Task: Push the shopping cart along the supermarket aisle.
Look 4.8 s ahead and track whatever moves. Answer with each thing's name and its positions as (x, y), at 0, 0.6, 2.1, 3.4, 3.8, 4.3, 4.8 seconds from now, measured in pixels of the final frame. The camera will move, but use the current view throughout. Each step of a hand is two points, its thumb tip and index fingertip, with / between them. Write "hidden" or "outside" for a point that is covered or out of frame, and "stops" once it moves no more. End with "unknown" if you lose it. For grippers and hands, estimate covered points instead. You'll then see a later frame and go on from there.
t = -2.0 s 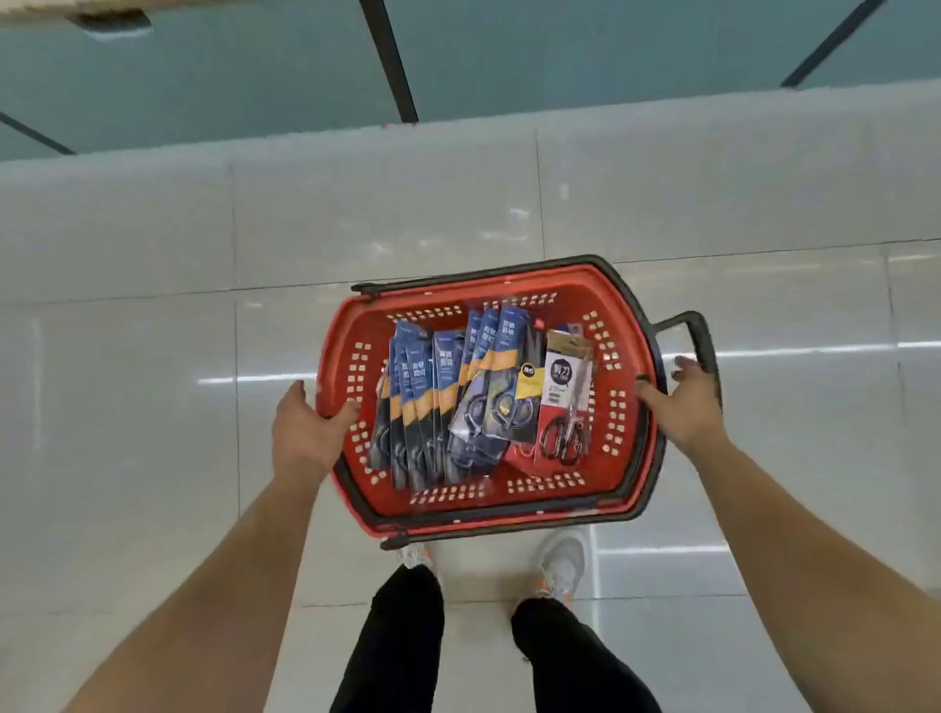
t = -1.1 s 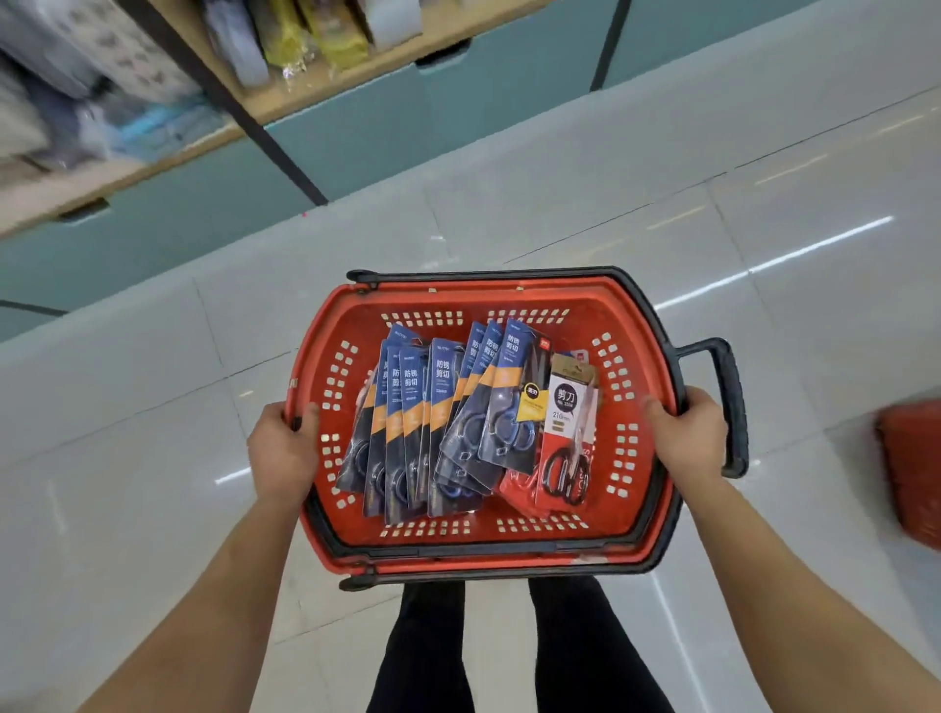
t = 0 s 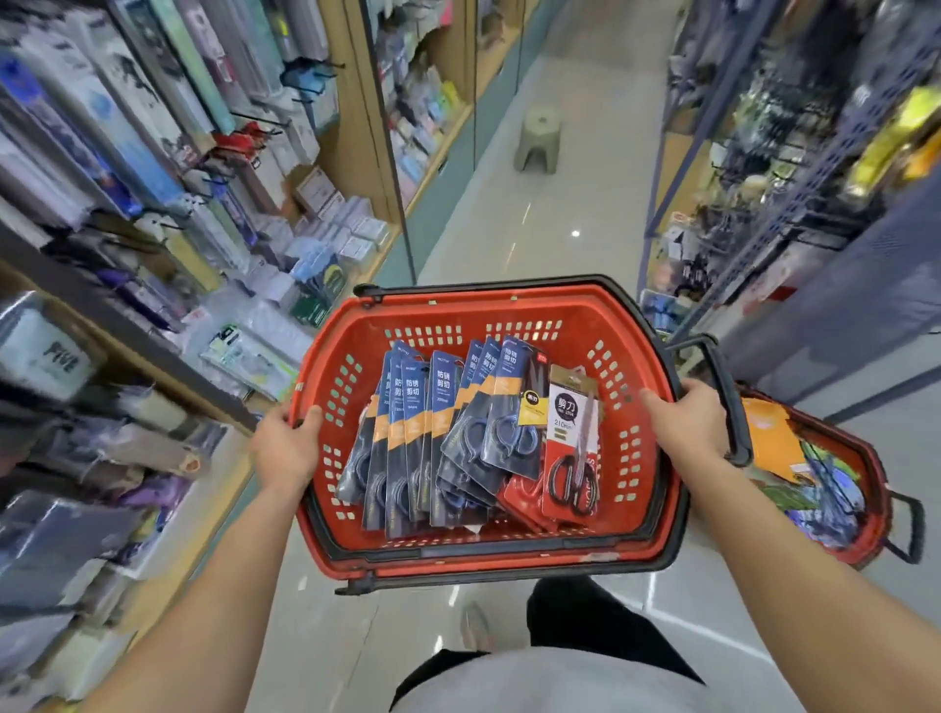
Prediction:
red shopping basket: (488, 434) (513, 204) outside (612, 1) (605, 46) (618, 55) (623, 46)
left hand: (316, 400)/(311, 416) (403, 163)/(399, 175) outside outside (569, 36)/(563, 41) (585, 44)/(578, 48) (606, 52)/(595, 49)
right hand: (641, 383)/(654, 395) (620, 190)/(633, 211) outside (652, 0)/(657, 6) (640, 46)/(644, 51) (653, 58)/(658, 64) (626, 59)/(630, 64)

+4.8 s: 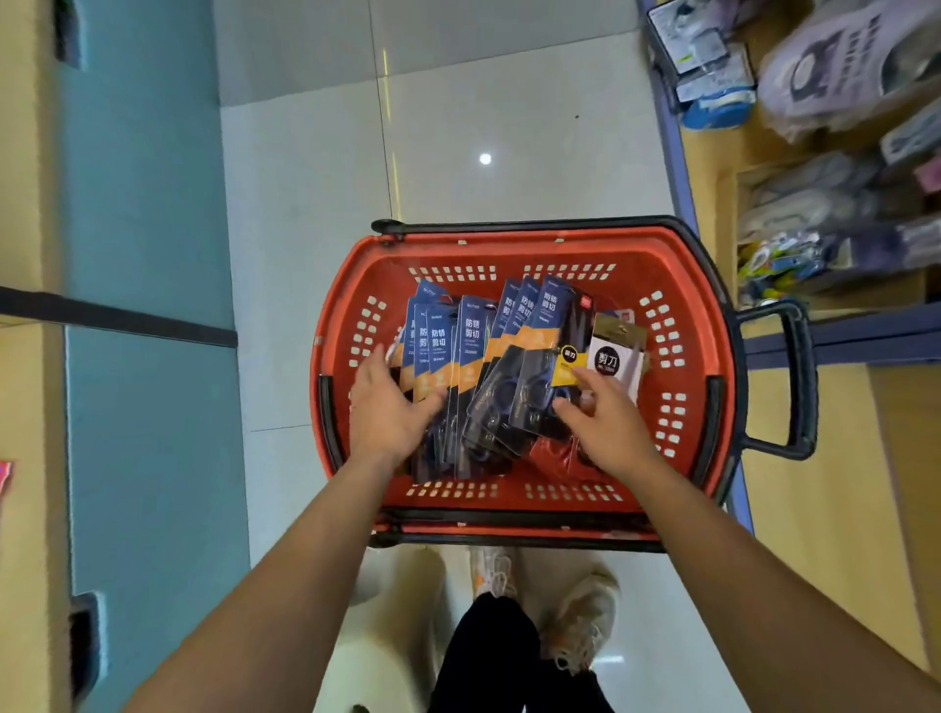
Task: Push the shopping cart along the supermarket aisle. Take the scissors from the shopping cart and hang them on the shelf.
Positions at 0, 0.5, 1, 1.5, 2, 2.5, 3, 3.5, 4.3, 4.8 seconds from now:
blue scissors pack: hidden hidden (351, 391) (516, 427) hidden hidden hidden outside outside hidden
blue scissors pack: hidden hidden hidden (441, 405) hidden hidden outside outside outside outside
blue scissors pack: hidden hidden hidden (413, 378) hidden hidden outside outside outside outside
left hand: (448, 390)/(393, 347) (465, 383)/(434, 357) (366, 385)/(352, 362) (463, 366)/(432, 332) unknown
right hand: (554, 398)/(571, 367) (540, 408)/(570, 353) (436, 413)/(461, 353) (521, 425)/(540, 387) unknown

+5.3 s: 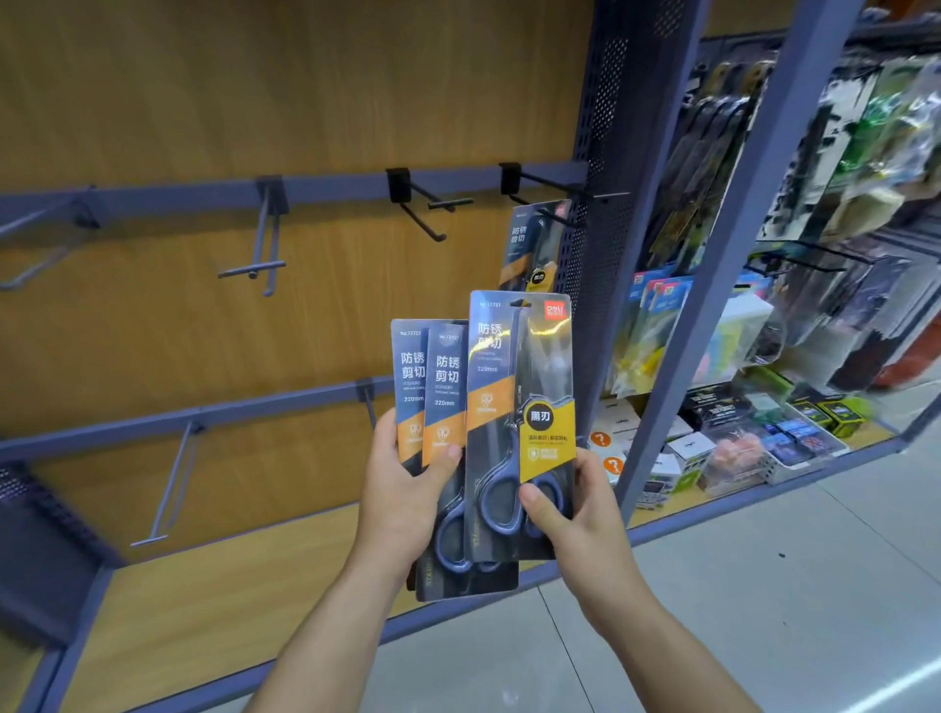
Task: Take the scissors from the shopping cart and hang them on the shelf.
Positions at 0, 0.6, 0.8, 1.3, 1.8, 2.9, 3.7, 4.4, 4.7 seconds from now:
blue scissors pack: (520, 426) (575, 319) (580, 329) (531, 276) (531, 276) hidden hidden hidden hidden
blue scissors pack: (451, 459) (461, 447) (459, 445) (456, 443) (502, 418) (537, 294) (521, 284) hidden hidden
blue scissors pack: (410, 434) (408, 407) (404, 404) (397, 404) (422, 420) (437, 421) (571, 334) (528, 286) (538, 277)
left hand: (456, 444)/(437, 405) (448, 428)/(429, 391) (447, 425)/(428, 390) (445, 421)/(423, 386) (439, 414)/(427, 391) (445, 413)/(435, 406) (454, 424)/(450, 392) (430, 424)/(424, 403) (325, 492)/(313, 462)
right hand: (519, 487)/(536, 458) (578, 369)/(599, 338) (588, 378)/(626, 329) (542, 364)/(571, 334) (488, 484)/(516, 442) (542, 345)/(583, 299) (582, 376)/(611, 320) (520, 366)/(551, 332) (374, 504)/(398, 455)

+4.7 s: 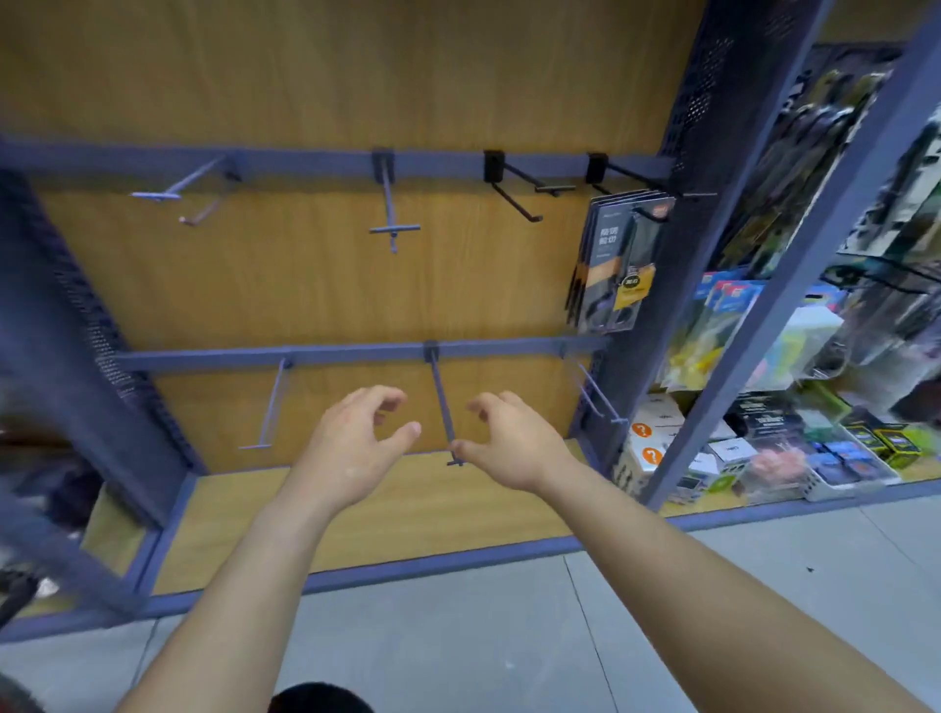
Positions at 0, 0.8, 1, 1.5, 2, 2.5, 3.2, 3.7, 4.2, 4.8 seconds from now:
left hand: (416, 424)/(406, 399) outside outside outside outside outside outside outside unknown
right hand: (451, 442)/(471, 407) outside outside outside outside outside outside outside outside outside

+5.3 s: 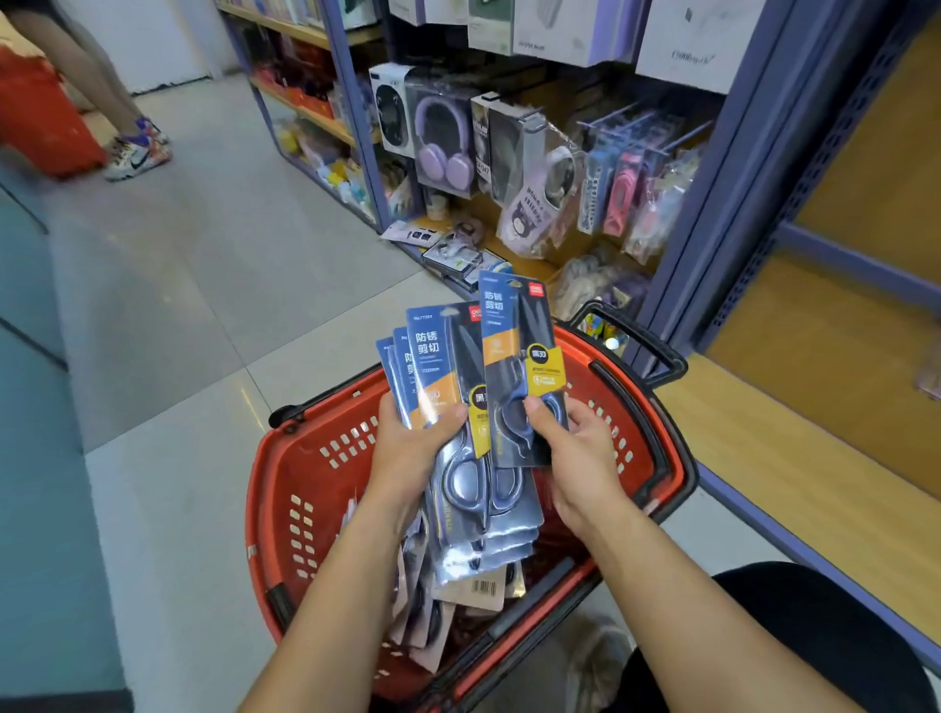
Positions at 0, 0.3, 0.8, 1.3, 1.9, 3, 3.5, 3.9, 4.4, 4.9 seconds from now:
blue scissors pack: (523, 370) (552, 357) (832, 290) hidden hidden hidden hidden hidden hidden hidden
blue scissors pack: (468, 419) (478, 397) (668, 304) outside outside outside outside outside hidden hidden
left hand: (474, 409)/(430, 387) (482, 391)/(441, 358) (673, 288)/(616, 236) outside outside outside outside outside outside outside
right hand: (524, 404)/(524, 407) (551, 397)/(556, 395) (739, 360)/(753, 367) outside outside unknown

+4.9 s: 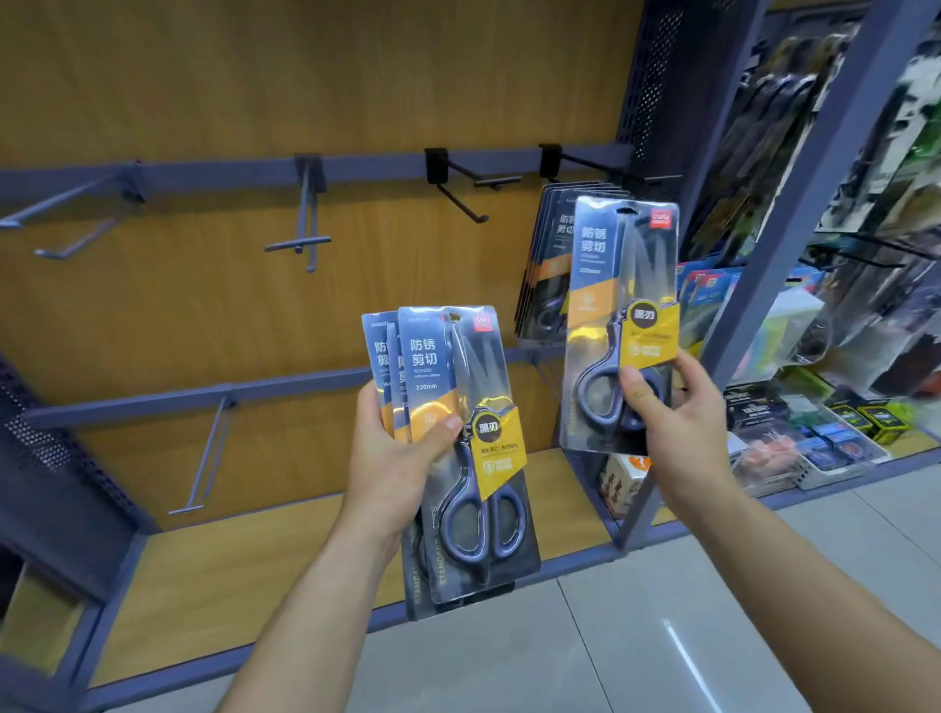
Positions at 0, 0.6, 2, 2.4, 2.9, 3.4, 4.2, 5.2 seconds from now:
blue scissors pack: (620, 326) (574, 284) (591, 272) (591, 272) hidden hidden hidden hidden
blue scissors pack: (468, 453) (471, 454) (524, 388) (618, 321) (582, 292) (584, 289) (584, 289) hidden
blue scissors pack: (403, 448) (407, 451) (445, 470) (459, 467) (460, 466) (465, 453) (496, 412) (594, 302)
blue scissors pack: (381, 400) (387, 399) (376, 393) (392, 385) (392, 384) (395, 404) (414, 428) (450, 429)
left hand: (459, 421)/(421, 377) (465, 422)/(426, 379) (437, 411)/(416, 381) (450, 411)/(429, 373) (450, 409)/(428, 372) (445, 403)/(426, 376) (425, 394)/(435, 380) (441, 394)/(448, 388)
right hand: (622, 366)/(627, 354) (565, 346)/(612, 331) (529, 441)/(543, 417) (626, 360)/(634, 336) (577, 330)/(601, 315) (459, 498)/(483, 456) (507, 450)/(511, 412) (605, 316)/(600, 302)

